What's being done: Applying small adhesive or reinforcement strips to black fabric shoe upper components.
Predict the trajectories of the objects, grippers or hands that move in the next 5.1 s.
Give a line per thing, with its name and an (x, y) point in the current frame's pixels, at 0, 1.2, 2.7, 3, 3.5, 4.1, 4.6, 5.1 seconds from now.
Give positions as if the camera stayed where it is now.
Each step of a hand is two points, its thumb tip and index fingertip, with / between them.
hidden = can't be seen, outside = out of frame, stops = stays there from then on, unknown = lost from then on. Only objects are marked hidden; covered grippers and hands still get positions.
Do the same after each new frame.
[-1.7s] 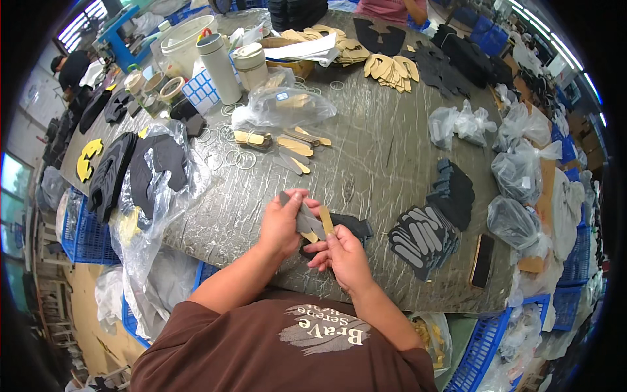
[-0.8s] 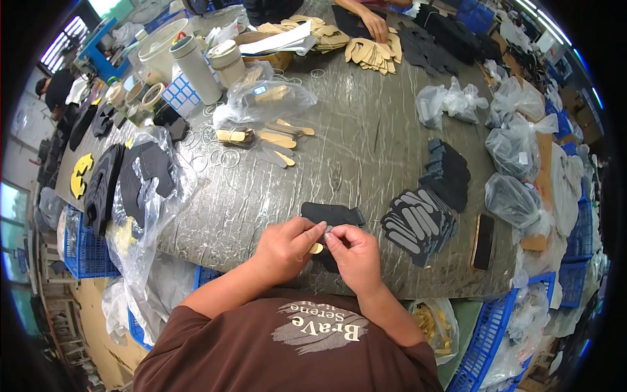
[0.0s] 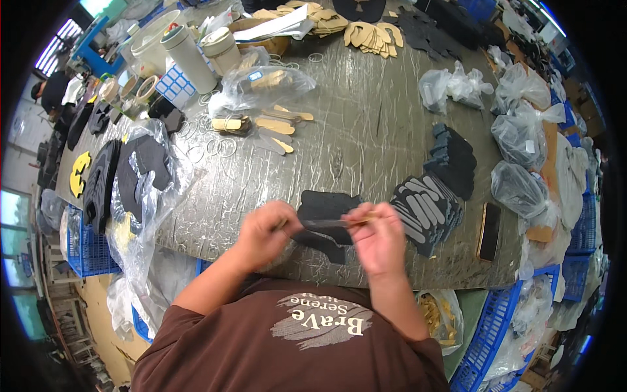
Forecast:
bunch of grey adhesive strips with tan backing: hidden (286, 233) (300, 248) (295, 244) (294, 224) (291, 225) (320, 257) (305, 248)
grey adhesive strip: (322, 223) (314, 249) (404, 230) stops
grey adhesive strip: hidden hidden (314, 238) (312, 252) (314, 236) (328, 233) (333, 234) (330, 252)
black fabric shoe piece: (323, 245) (320, 253) (408, 236) stops
left hand: (297, 228)/(296, 225) (295, 242)/(292, 243) (313, 242)/(322, 235) (307, 229)/(310, 230) (315, 229)/(317, 230) (308, 222)/(315, 222) (314, 249)/(331, 227) (319, 250)/(330, 233)
right hand: (361, 221)/(367, 223) (336, 275)/(333, 271) (327, 248)/(328, 241) (332, 248)/(334, 245) (321, 254)/(323, 246) (338, 260)/(333, 254) (333, 241)/(332, 239) (342, 239)/(339, 244)

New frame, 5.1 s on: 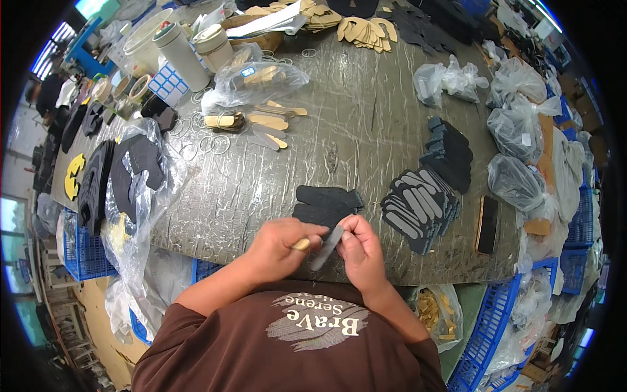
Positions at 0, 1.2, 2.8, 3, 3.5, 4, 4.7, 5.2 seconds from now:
bunch of grey adhesive strips with tan backing: (302, 244) (282, 221) (333, 262) (330, 265) (302, 244) (314, 267) (289, 217) (269, 223)
grey adhesive strip: (327, 247) (313, 232) (393, 222) stops
grey adhesive strip: hidden hidden hidden hidden (324, 252) (336, 240) (332, 227) (308, 237)
black fabric shoe piece: (318, 215) (319, 236) (397, 228) stops
left hand: (316, 246)/(326, 228) (293, 228)/(290, 230) (324, 254)/(343, 228) (327, 256)/(346, 228) (321, 246)/(325, 234) (321, 255)/(334, 240) (308, 230)/(307, 224) (286, 237)/(285, 234)
right hand: (339, 234)/(336, 239) (338, 258)/(333, 246) (342, 242)/(341, 242) (343, 240)/(341, 242) (338, 245)/(336, 247) (336, 246)/(336, 247) (383, 227)/(382, 226) (332, 261)/(329, 252)

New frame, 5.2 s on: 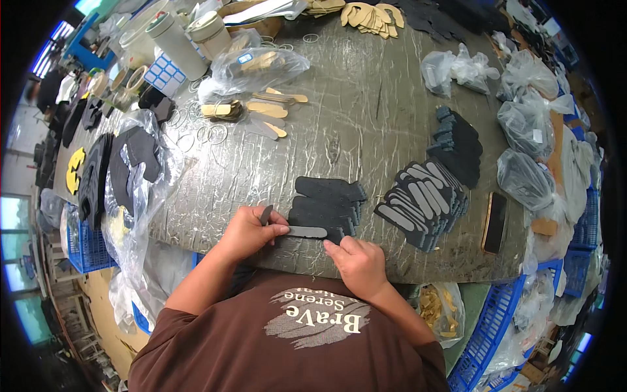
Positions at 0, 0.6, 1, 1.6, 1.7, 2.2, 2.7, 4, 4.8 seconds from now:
bunch of grey adhesive strips with tan backing: (266, 216) (276, 216) (292, 216) (317, 228) (313, 233) (288, 260) hidden hidden hidden
grey adhesive strip: (307, 231) (306, 230) (309, 229) (392, 224) (392, 224) (392, 224) (392, 224) hidden hidden
grey adhesive strip: hidden hidden hidden hidden (339, 232) (345, 208) (340, 227) (309, 207) (313, 226)
black fabric shoe piece: (315, 233) (312, 233) (314, 233) (398, 231) (398, 231) (398, 231) (398, 231) hidden hidden
left hand: (284, 230)/(284, 226) (289, 228)/(286, 227) (288, 224)/(285, 220) (329, 237)/(342, 228) (331, 238)/(342, 224) (317, 226)/(326, 225) (323, 234)/(335, 222) (285, 212)/(281, 211) (292, 222)/(289, 227)
right hand: (332, 256)/(328, 246) (334, 257)/(330, 249) (335, 252)/(334, 245) (347, 245)/(347, 236) (337, 239)/(340, 229) (357, 230)/(363, 230) (338, 232)/(339, 229) (375, 221)/(376, 224) (336, 252)/(330, 241)

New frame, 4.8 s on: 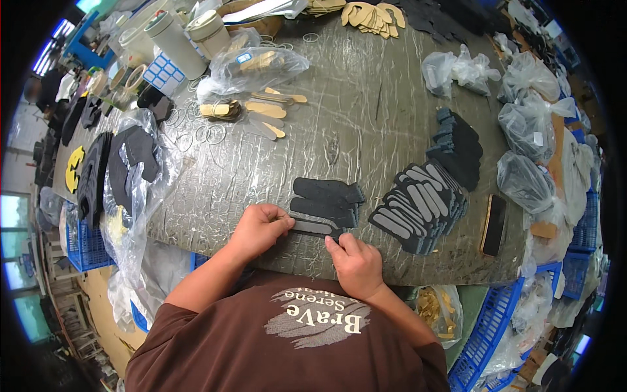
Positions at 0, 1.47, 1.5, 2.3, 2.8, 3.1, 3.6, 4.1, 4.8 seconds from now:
bunch of grey adhesive strips with tan backing: hidden hidden hidden hidden (306, 236) (314, 209) (298, 215) (314, 247) (314, 252)
grey adhesive strip: (312, 227) (383, 221) (386, 220) (391, 222) stops
black fabric shoe piece: (317, 229) (389, 227) (391, 226) stops
left hand: (290, 222)/(287, 227) (321, 217)/(320, 204) (318, 220)/(318, 205) (310, 206)/(327, 200) (308, 201)/(326, 194) (316, 215)/(321, 205) (315, 223)/(318, 219) (314, 236)/(327, 227) (312, 242)/(324, 232)
right hand: (334, 253)/(328, 242) (393, 233)/(399, 228) (394, 232)/(401, 227) (304, 241)/(316, 234) (320, 232)/(320, 234) (322, 233)/(321, 235) (324, 233)/(323, 231) (329, 232)/(329, 235) (329, 234)/(328, 238)

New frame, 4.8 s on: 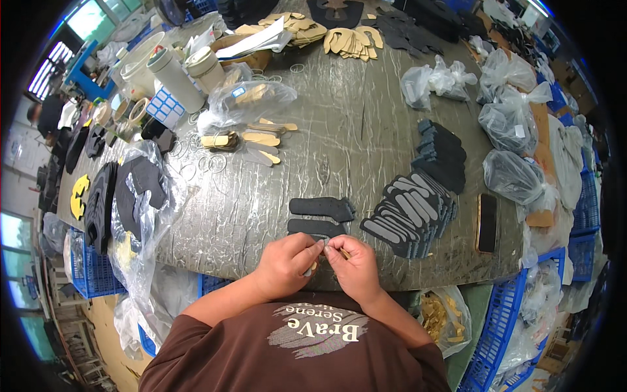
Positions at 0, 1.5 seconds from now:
grey adhesive strip: (325, 242) (305, 250)
black fabric shoe piece: (315, 228) (318, 253)
left hand: (311, 257)/(321, 246) (285, 245)/(282, 247)
right hand: (327, 248)/(326, 252) (457, 304)/(460, 301)

